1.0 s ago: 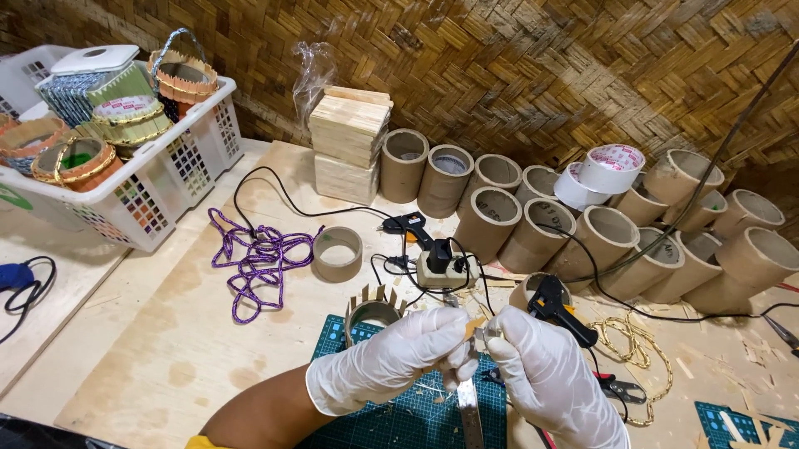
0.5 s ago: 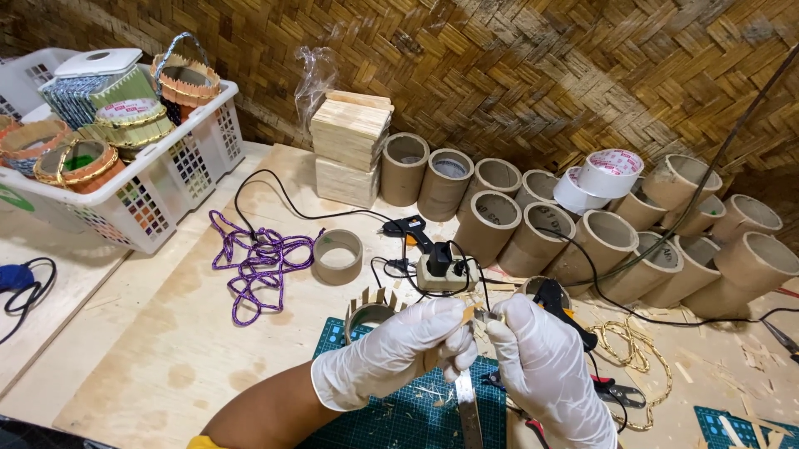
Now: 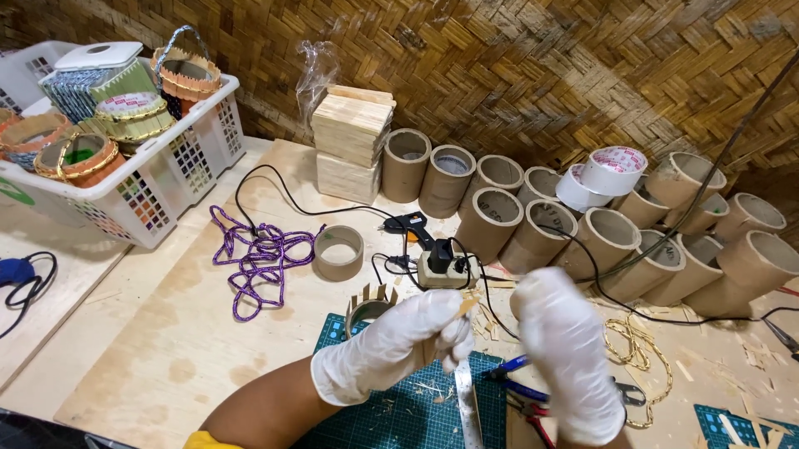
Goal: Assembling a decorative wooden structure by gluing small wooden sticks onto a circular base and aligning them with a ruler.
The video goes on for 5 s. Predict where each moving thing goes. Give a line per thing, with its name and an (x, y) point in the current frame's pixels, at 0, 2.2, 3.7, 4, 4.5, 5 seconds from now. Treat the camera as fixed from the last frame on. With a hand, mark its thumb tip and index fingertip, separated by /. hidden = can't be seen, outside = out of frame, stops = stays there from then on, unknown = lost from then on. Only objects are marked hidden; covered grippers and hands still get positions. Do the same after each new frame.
small wooden stick: (466, 306) hidden (458, 312) (459, 316) (460, 316) (470, 331)
craft knife with metal blade: hidden hidden (475, 321) (477, 324) (476, 325) (524, 269)
left hand: (457, 294)/(448, 336) (286, 371)/(301, 389) (452, 314)/(450, 346) (449, 311)/(447, 345) (451, 318)/(451, 351) (460, 319)/(450, 362)
right hand: (532, 287)/(518, 291) (667, 348)/(689, 341) (483, 328)/(463, 337) (481, 328)/(474, 338) (483, 330)/(479, 331) (524, 283)/(511, 297)

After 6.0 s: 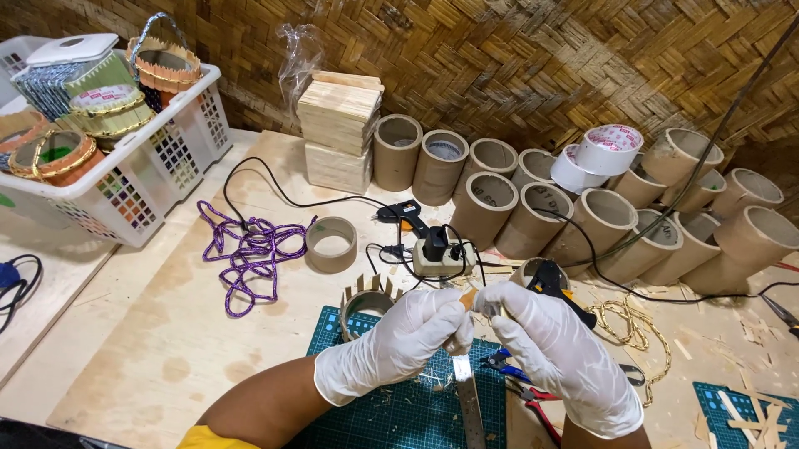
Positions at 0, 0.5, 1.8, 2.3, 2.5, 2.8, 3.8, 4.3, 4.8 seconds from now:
small wooden stick: (468, 299) (471, 308) (477, 324) (476, 328) (476, 324) (481, 342) (475, 326) (483, 350) (468, 295)
craft knife with metal blade: (489, 307) (487, 317) (493, 332) (494, 329) (495, 318) (534, 269) (490, 332) (538, 279) (489, 311)
left hand: (462, 305)/(465, 345) (466, 311)/(453, 353) (468, 329)/(464, 370) (473, 333)/(461, 376) (470, 327)/(461, 372) (475, 356)/(459, 381) (468, 327)/(450, 374) (474, 351)/(458, 392) (464, 305)/(453, 310)
right hand: (497, 319)/(477, 305) (499, 323)/(482, 325) (508, 339)/(489, 328) (504, 336)/(495, 332) (501, 323)/(497, 318) (539, 280)/(522, 294) (497, 334)/(498, 331) (540, 287)/(525, 306) (494, 323)/(487, 322)

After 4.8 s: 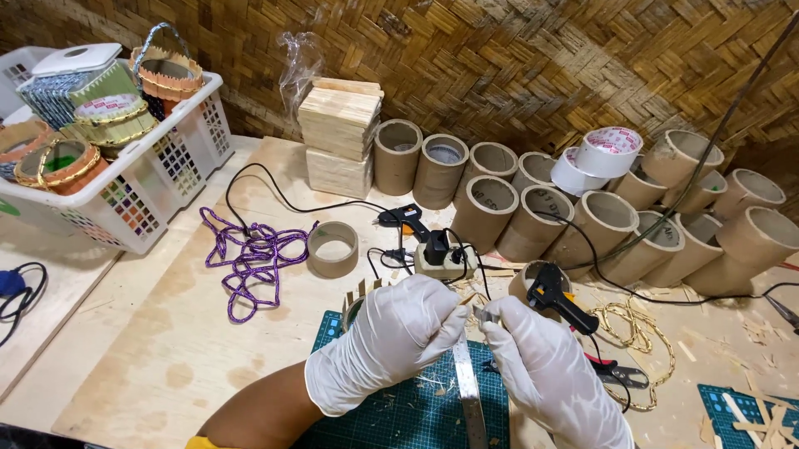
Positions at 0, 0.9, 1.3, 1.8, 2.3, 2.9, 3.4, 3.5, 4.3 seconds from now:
small wooden stick: (467, 301) (469, 304) (470, 311) (477, 323) (465, 295) (473, 306) (473, 312) (473, 314) (497, 360)
craft knife with metal blade: (488, 316) (497, 311) (485, 320) (493, 328) (486, 296) (490, 315) (487, 323) (488, 325) (545, 275)
left hand: (463, 310)/(452, 315) (466, 313)/(468, 341) (463, 316)/(463, 349) (472, 333)/(470, 364) (461, 302)/(460, 336) (466, 307)/(458, 345) (465, 311)/(459, 352) (466, 312)/(458, 351) (485, 358)/(471, 393)
right hand: (493, 328)/(486, 326) (499, 323)/(486, 300) (495, 328)/(480, 331) (505, 342)/(495, 320) (495, 302)/(490, 298) (497, 321)/(483, 321) (497, 330)/(485, 336) (495, 330)/(491, 341) (553, 273)/(541, 269)

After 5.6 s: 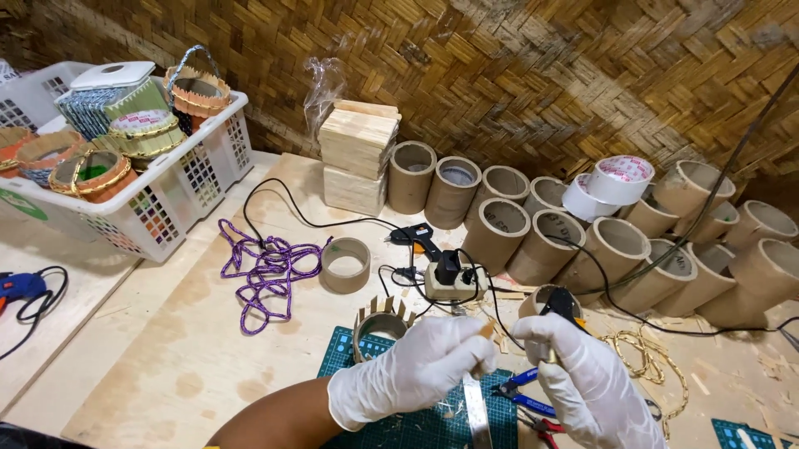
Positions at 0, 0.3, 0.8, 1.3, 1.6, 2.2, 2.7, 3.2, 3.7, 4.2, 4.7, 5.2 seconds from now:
craft knife with metal blade: (549, 354) (504, 340) (499, 342) (500, 342) (502, 338) (497, 333) (492, 333) (496, 328) (500, 331) (503, 335) (494, 341) (495, 341)
left hand: (488, 342)/(487, 373) (483, 337)/(476, 369) (481, 344)/(473, 376) (482, 343)/(465, 380) (480, 346)/(466, 386) (471, 327)/(459, 337) (478, 329)/(459, 328) (474, 320)/(455, 328) (465, 323)/(454, 332) (481, 332)/(466, 366) stops
right hand: (536, 354)/(511, 331) (515, 349)/(505, 329) (508, 347)/(497, 351) (511, 348)/(503, 351) (505, 346)/(504, 339) (508, 347)/(490, 326) (501, 349)/(489, 328) (503, 340)/(500, 337) (529, 316)/(529, 317) (513, 343)/(495, 340) (506, 349)/(488, 346) (507, 347)/(490, 343)

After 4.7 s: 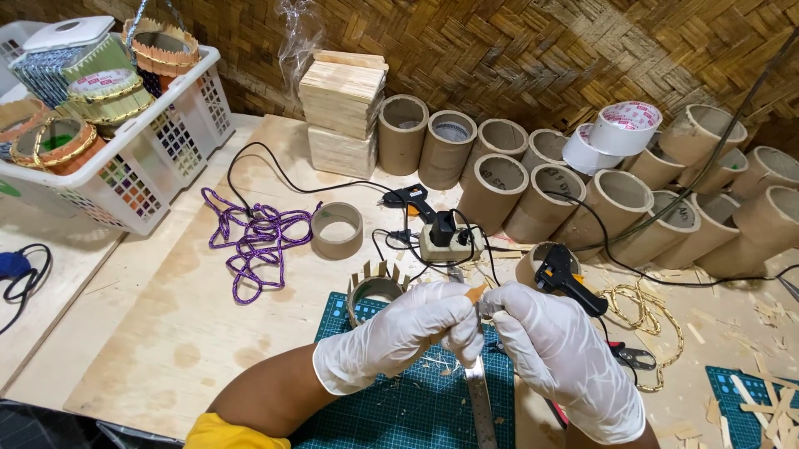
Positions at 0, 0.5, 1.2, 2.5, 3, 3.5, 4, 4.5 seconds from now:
small wooden stick: (476, 293) (475, 294) (479, 305) (470, 281) (476, 287) (472, 282) (468, 277) (464, 272)
craft knife with metal blade: (488, 309) (489, 309) (493, 318) (496, 302) (493, 295) (487, 289) (488, 281) hidden
left hand: (473, 299)/(457, 339) (474, 301)/(453, 339) (475, 321)/(452, 353) (467, 292)/(465, 324) (469, 286)/(450, 296) (475, 284)/(450, 287) (474, 282)/(451, 287) (461, 282)/(458, 317)
right hand: (500, 318)/(481, 313) (501, 314)/(483, 311) (501, 324)/(489, 331) (509, 308)/(492, 308) (502, 306)/(491, 300) (497, 301)/(493, 311) (496, 292)/(514, 312) (546, 279)/(529, 289)

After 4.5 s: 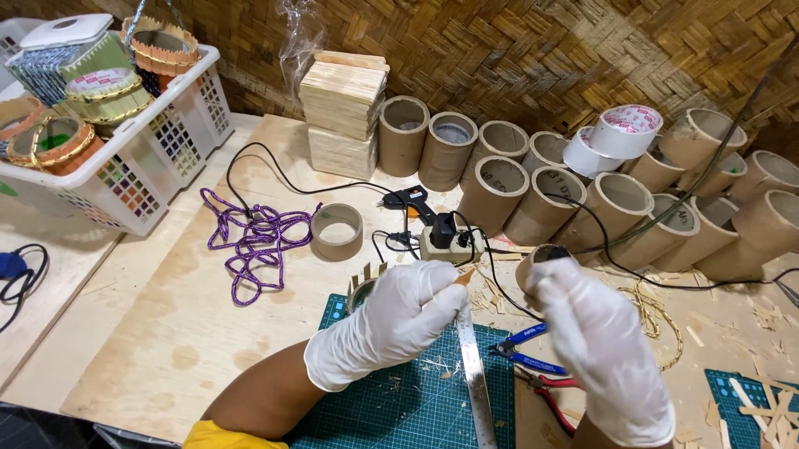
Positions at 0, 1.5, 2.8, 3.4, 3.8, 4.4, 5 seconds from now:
small wooden stick: (464, 277) (481, 303) (494, 341) (496, 356) hidden hidden hidden
craft knife with metal blade: hidden (500, 302) (531, 339) (545, 359) (533, 366) (517, 345) (507, 360)
left hand: (462, 287)/(459, 322) (475, 309)/(451, 351) (494, 348)/(475, 356) (496, 368)/(497, 372) (498, 367)/(505, 366) (488, 358)/(500, 340) (492, 335)/(520, 336)
right hand: (546, 284)/(529, 294) (507, 307)/(503, 305) (504, 339)/(498, 333) (514, 359)/(495, 346) (519, 364)/(511, 360) (520, 356)/(501, 336) (517, 324)/(493, 319)

